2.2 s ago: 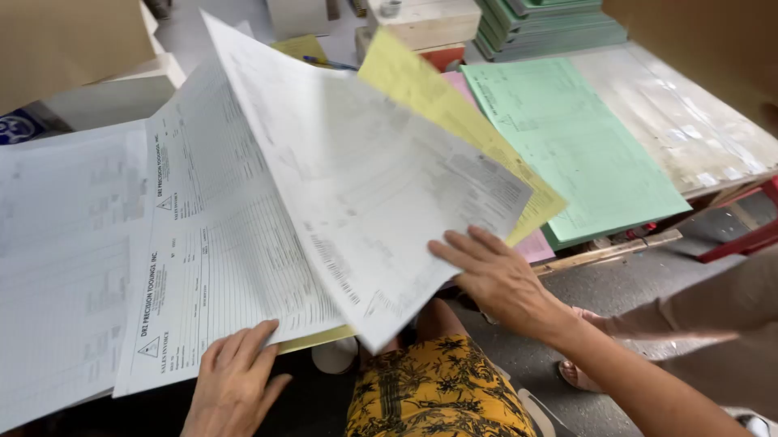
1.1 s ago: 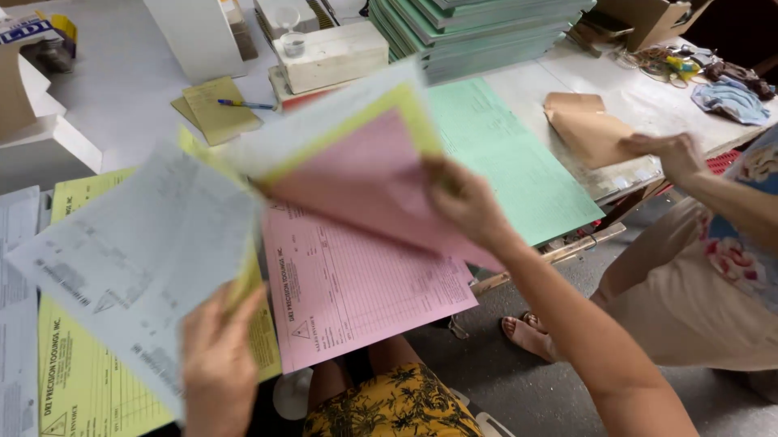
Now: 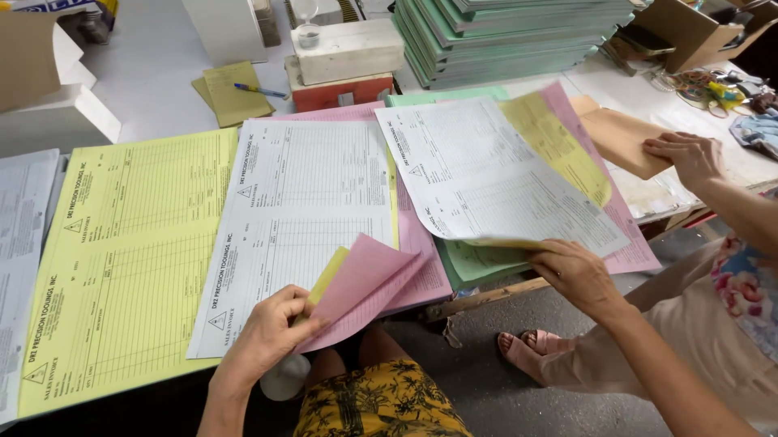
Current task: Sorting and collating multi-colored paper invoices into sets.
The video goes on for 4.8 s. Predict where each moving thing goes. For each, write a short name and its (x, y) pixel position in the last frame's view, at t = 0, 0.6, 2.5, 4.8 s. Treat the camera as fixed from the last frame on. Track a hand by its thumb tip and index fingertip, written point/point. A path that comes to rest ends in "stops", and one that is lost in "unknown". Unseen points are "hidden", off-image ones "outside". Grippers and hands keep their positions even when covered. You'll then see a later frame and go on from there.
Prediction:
collated bundle of multi-colored invoices: (504, 182) (569, 95) (324, 87) (662, 137)
white, yellow and pink invoice set: (304, 231) (354, 194) hidden hidden
left hand: (326, 319)/(312, 331) (423, 265)/(453, 246) (135, 167)/(119, 141) unknown
right hand: (535, 267)/(535, 258) (638, 109)/(631, 49) (572, 14)/(574, 18) (668, 217)/(701, 201)

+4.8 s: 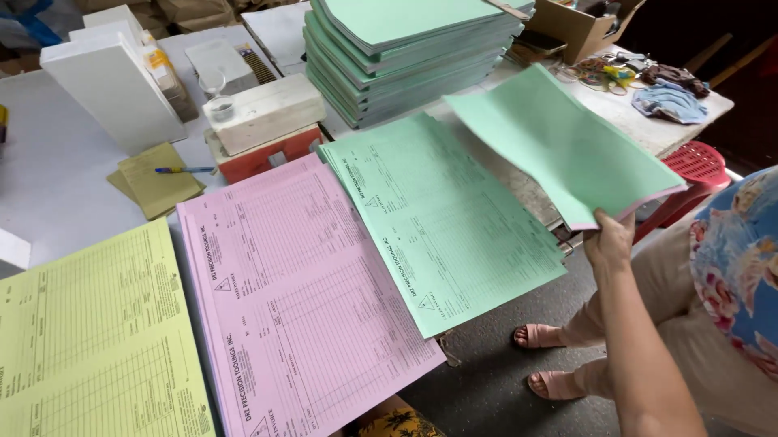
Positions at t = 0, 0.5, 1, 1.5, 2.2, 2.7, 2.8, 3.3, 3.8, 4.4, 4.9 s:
collated bundle of multi-colored invoices: (565, 143) (534, 148) (509, 149) stops
collated bundle of multi-colored invoices: hidden hidden hidden hidden outside outside outside outside (34, 423) (32, 373) (234, 324)
white, yellow and pink invoice set: hidden hidden hidden hidden hidden hidden hidden hidden outside outside (25, 421)
right hand: (595, 208)/(617, 188) (578, 180)/(592, 180) (564, 104)/(596, 59) (549, 94)/(583, 63) (303, 386)/(288, 364) outside outside outside outside (105, 375)/(90, 346) (306, 371)/(320, 388)

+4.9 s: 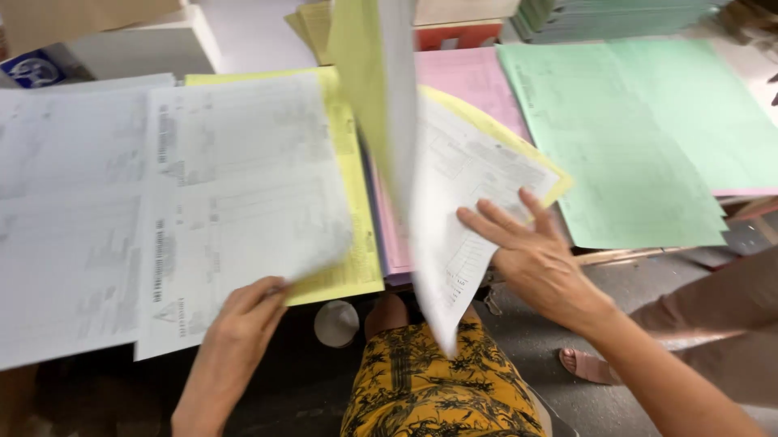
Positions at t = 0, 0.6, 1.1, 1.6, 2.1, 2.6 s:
collated bundle of multi-colored invoices: (432, 182) (459, 138) (489, 105) (577, 130) (631, 156) (498, 124)
white, yellow and pink invoice set: (243, 200) (227, 143) (212, 173) (394, 165) (429, 180) (404, 226)
left hand: (284, 315)/(288, 299) (187, 242)/(184, 227) (174, 264)/(148, 243) (450, 255)/(460, 247) (459, 266)/(455, 259) (460, 266)/(455, 260)
right hand: (493, 246)/(500, 266) (494, 267)/(505, 260) (562, 168)/(566, 133) (633, 255)/(632, 235) (657, 223)/(659, 213) (493, 232)/(494, 221)

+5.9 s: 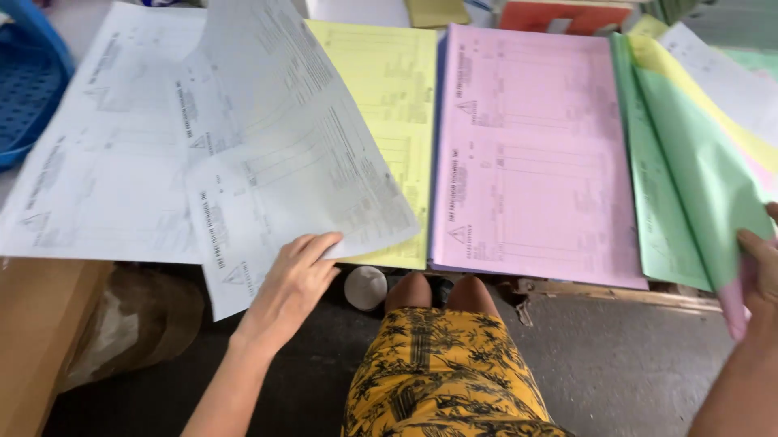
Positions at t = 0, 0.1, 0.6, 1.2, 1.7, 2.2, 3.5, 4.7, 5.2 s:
collated bundle of multi-colored invoices: (717, 152) (718, 162) (730, 166) (734, 170) (754, 169) outside outside hidden hidden
white, yellow and pink invoice set: (286, 158) (292, 159) (288, 151) (462, 127) (517, 171) (523, 168) (658, 178) hidden hidden
white, yellow and pink invoice set: (103, 140) (103, 140) (103, 140) (103, 140) (103, 140) (103, 140) (103, 140) (103, 140) (95, 155)
left hand: (331, 271)/(332, 258) (334, 273)/(338, 260) (319, 243)/(307, 244) (501, 249)/(531, 243) (515, 272)/(509, 269) (514, 238)/(502, 241) (701, 266)/(686, 252) (129, 236)/(139, 213) (146, 209)/(145, 173)
right hand: (749, 238)/(773, 210) (748, 241)/(776, 214) (744, 240)/(774, 216) (741, 238)/(767, 214) (758, 234)/outside outside outside unknown

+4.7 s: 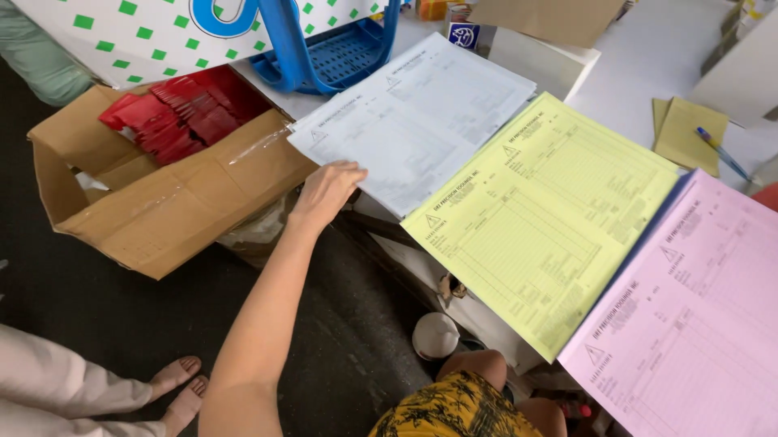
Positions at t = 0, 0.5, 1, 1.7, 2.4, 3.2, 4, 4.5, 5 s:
white, yellow and pink invoice set: (413, 121) (392, 132) (453, 192) (548, 220) (562, 236) (686, 291) (716, 364) hidden hidden
left hand: (345, 185)/(359, 174) (391, 175)/(405, 152) (483, 294)/(484, 287) (649, 401)/(692, 403) (669, 378)/(639, 379) outside outside outside outside

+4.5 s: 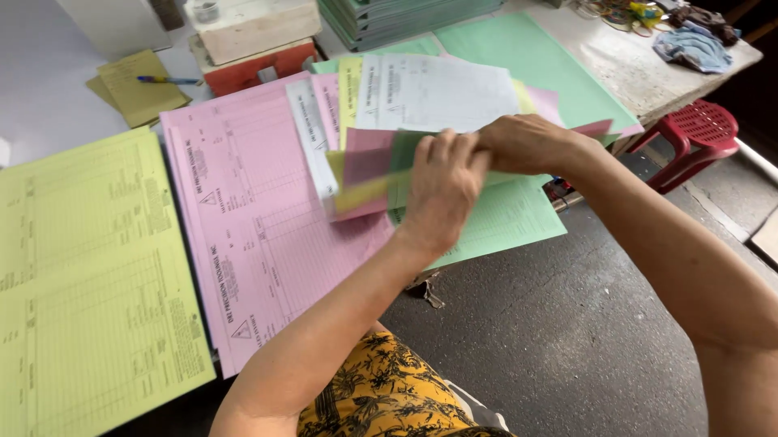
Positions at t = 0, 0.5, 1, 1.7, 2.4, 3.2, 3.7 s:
collated bundle of multi-colored invoices: (419, 134) (355, 142) (271, 153) (250, 223) (131, 163) (178, 161) (321, 147)
left hand: (469, 181)/(468, 172) (489, 192)/(445, 151) outside/(2, 128) (74, 235)/(45, 177) outside outside (226, 256)/(229, 235)

